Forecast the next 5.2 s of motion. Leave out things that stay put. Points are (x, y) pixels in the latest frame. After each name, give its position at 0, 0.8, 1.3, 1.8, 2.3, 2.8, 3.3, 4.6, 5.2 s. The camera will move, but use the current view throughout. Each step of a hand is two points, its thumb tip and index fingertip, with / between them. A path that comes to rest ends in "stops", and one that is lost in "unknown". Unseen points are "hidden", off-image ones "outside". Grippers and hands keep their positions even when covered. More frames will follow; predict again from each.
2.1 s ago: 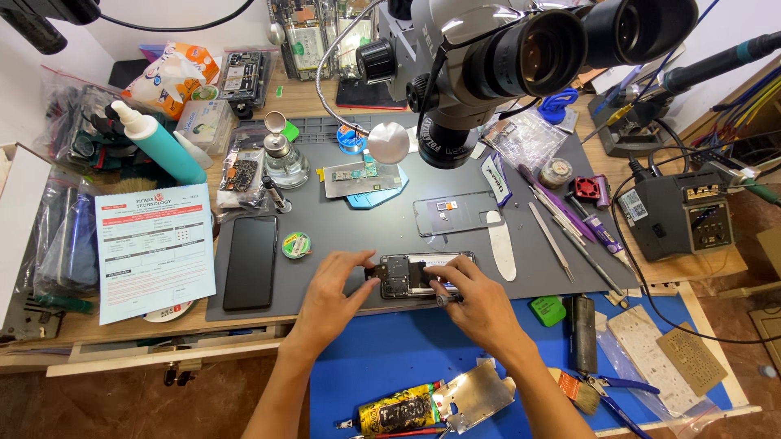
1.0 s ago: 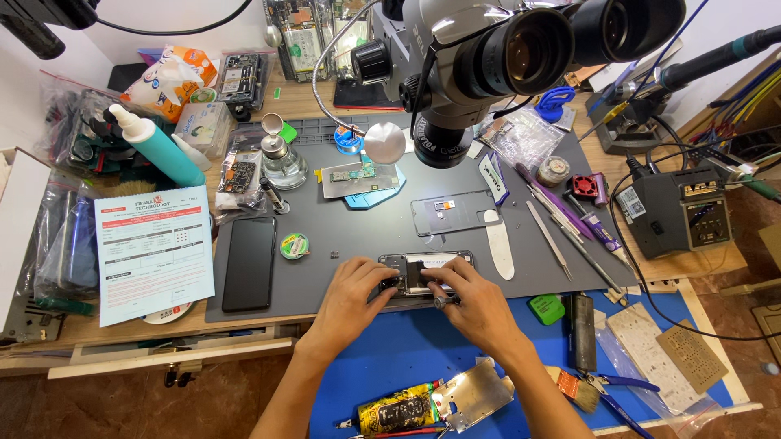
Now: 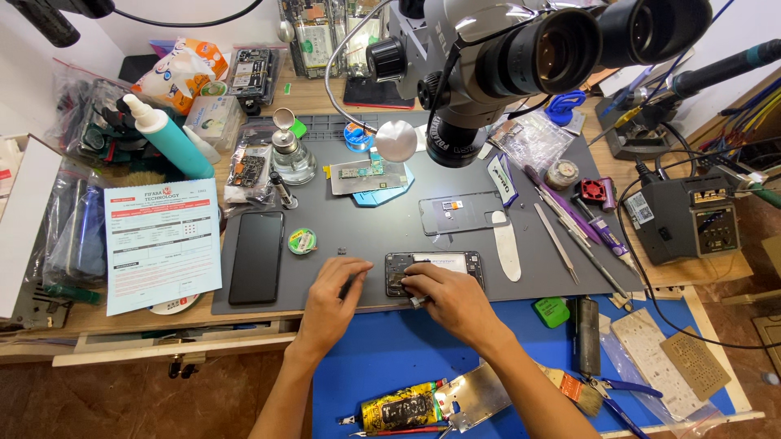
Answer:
grey precision screwdriver: (416, 300) (417, 302) (415, 316) (415, 313) (495, 285) (520, 269) (523, 271) (534, 253) (461, 250)
left hand: (363, 273)/(374, 267) (389, 292)/(393, 288) (391, 298)/(394, 290) (391, 295)/(395, 286) (405, 288)/(404, 277) (429, 226)/(428, 201) (400, 210)/(402, 216) (440, 214)/(440, 225) (413, 262)/(418, 270)
right hand: (411, 286)/(407, 284) (416, 293)/(409, 287) (420, 309)/(404, 293) (424, 311)/(404, 284) (487, 287)/(484, 263) (512, 269)/(500, 253) (505, 274)/(512, 246) (521, 267)/(552, 230) (454, 268)/(492, 247)

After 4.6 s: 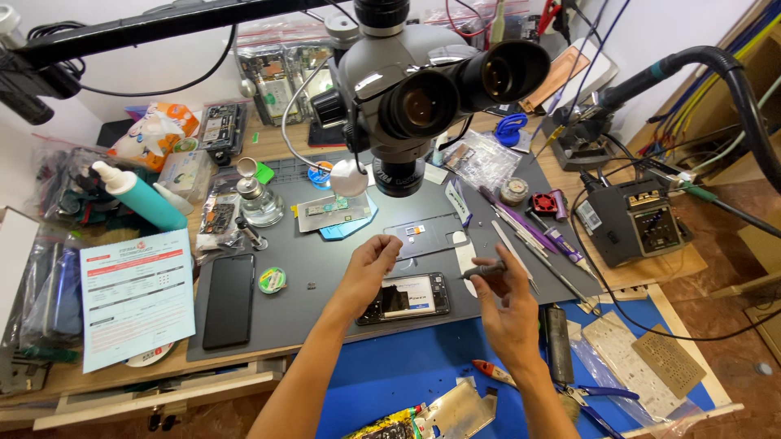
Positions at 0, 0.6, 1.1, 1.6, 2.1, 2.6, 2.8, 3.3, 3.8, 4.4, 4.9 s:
grey precision screwdriver: (486, 270) (408, 275) (382, 281) (375, 267) (374, 269) (372, 271) (372, 271) (372, 268) (464, 255) (493, 269) (496, 270)
left hand: (398, 242)/(402, 252) (375, 289)/(381, 297) (356, 297)/(362, 292) (344, 293)/(337, 284) (330, 287)/(339, 288) (331, 288)/(339, 286) (331, 289)/(339, 285) (330, 289)/(340, 285) (370, 257)/(372, 253) (405, 235)/(400, 232) (398, 230)/(403, 232)
right hand: (476, 284)/(499, 246) (406, 292)/(433, 269) (382, 298)/(411, 275) (380, 276)/(380, 248) (379, 278)/(376, 250) (383, 275)/(368, 255) (382, 277)/(367, 256) (372, 276)/(366, 253) (460, 263)/(484, 243) (488, 282)/(511, 261) (491, 282)/(514, 263)

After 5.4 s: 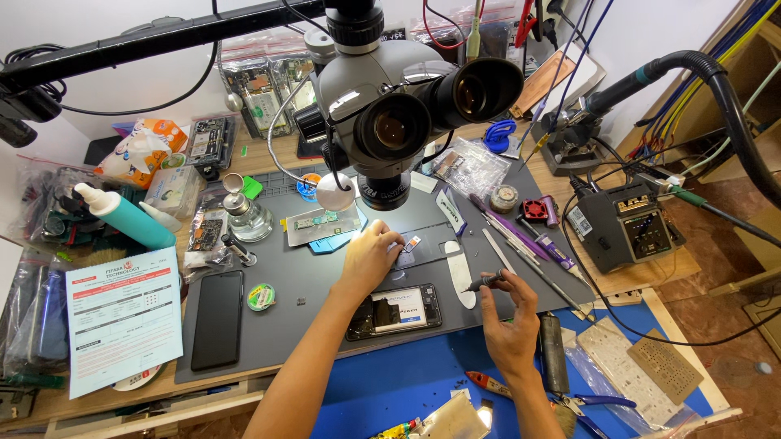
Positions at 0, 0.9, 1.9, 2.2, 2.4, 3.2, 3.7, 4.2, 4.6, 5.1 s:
grey precision screwdriver: (488, 280) (396, 291) (338, 287) (340, 283) (343, 281) (351, 278) (350, 280) (341, 280) (341, 280) (336, 288)
left hand: (401, 245)/(401, 244) (363, 300)/(368, 305) (338, 303)/(341, 304) (331, 306)/(344, 300) (328, 308)/(343, 300) (335, 300)/(338, 302) (341, 304)/(337, 292) (320, 306)/(324, 284) stops
right hand: (483, 294)/(504, 274) (403, 302)/(425, 283) (347, 294)/(342, 272) (349, 289)/(339, 265) (348, 287)/(342, 263) (357, 285)/(367, 256) (355, 290)/(372, 256) (349, 291)/(341, 264) (347, 292)/(338, 265) (346, 293)/(329, 272)

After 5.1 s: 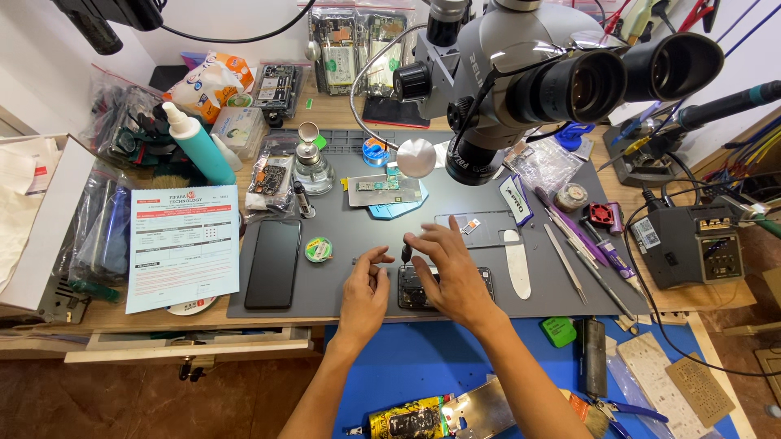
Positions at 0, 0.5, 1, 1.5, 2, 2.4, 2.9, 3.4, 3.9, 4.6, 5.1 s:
grey precision screwdriver: (406, 252) (407, 252) (488, 227) (489, 228) (441, 241) (443, 234) (446, 238) (438, 247) (417, 260) (412, 254) (408, 258)
left hand: (381, 271)/(388, 250) (385, 275)/(398, 253) (387, 275)/(397, 253) (390, 272)/(395, 254) (411, 259)/(411, 246) (401, 252)/(401, 244) (408, 254)/(408, 254) (405, 263)/(406, 265) (402, 277)/(402, 277) (379, 273)/(395, 260) (380, 274)/(397, 261)
right hand: (413, 260)/(404, 236) (407, 259)/(399, 233) (490, 237)/(514, 218) (489, 238)/(513, 218) (443, 245)/(468, 225) (447, 238)/(472, 219) (449, 243)/(476, 221) (441, 253)/(462, 226) (419, 275)/(429, 246) (416, 268)/(416, 237) (409, 270)/(405, 243)

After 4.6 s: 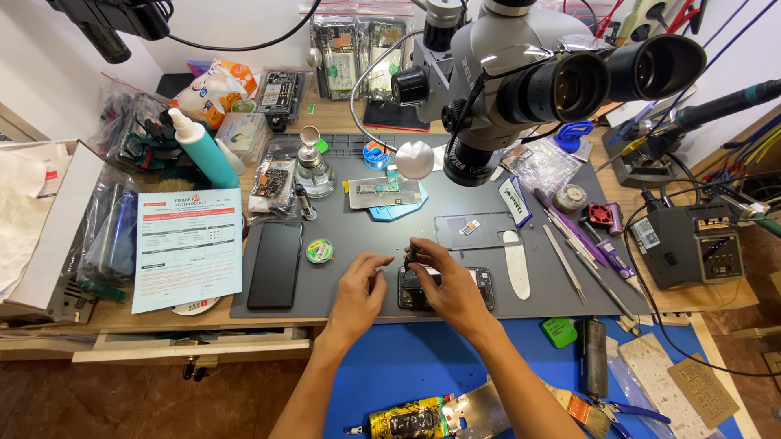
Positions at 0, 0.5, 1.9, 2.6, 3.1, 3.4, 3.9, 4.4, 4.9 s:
grey precision screwdriver: (410, 255) (407, 258) (409, 257) (431, 239) (426, 248) (422, 252) (427, 257) (427, 262) (417, 261)
left hand: (379, 274)/(394, 261) (380, 274)/(396, 262) (383, 277)/(401, 267) (377, 270)/(386, 257) (390, 271)/(391, 259) (389, 271)/(393, 269) (384, 269)/(388, 266) (381, 272)/(386, 269) (374, 280)/(374, 255)
right hand: (414, 269)/(414, 238) (408, 271)/(404, 244) (409, 267)/(408, 244) (432, 247)/(446, 225) (429, 255)/(446, 231) (426, 260)/(446, 234) (432, 266)/(462, 244) (429, 274)/(460, 251) (417, 277)/(424, 243)

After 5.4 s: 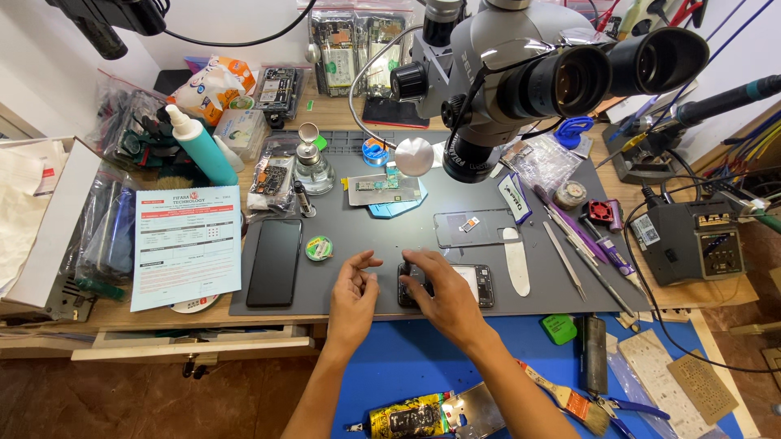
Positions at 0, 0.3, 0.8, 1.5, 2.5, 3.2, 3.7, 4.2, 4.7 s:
grey precision screwdriver: (405, 267) (403, 269) (405, 270) (475, 228) (458, 248) (436, 260) (433, 266) (419, 270) (410, 278)
left hand: (371, 279)/(372, 254) (372, 280)/(372, 255) (372, 280)/(372, 255) (383, 284)/(398, 265) (404, 279)/(404, 267) (389, 275)/(396, 274) (387, 275)/(390, 271) (368, 279)/(371, 257) (370, 280)/(375, 259)
right hand: (405, 280)/(404, 251) (406, 276)/(393, 253) (412, 279)/(403, 253) (472, 240)/(494, 217) (462, 256)/(486, 240) (440, 271)/(462, 249) (435, 279)/(465, 260) (419, 284)/(429, 256) (411, 291)/(408, 266)

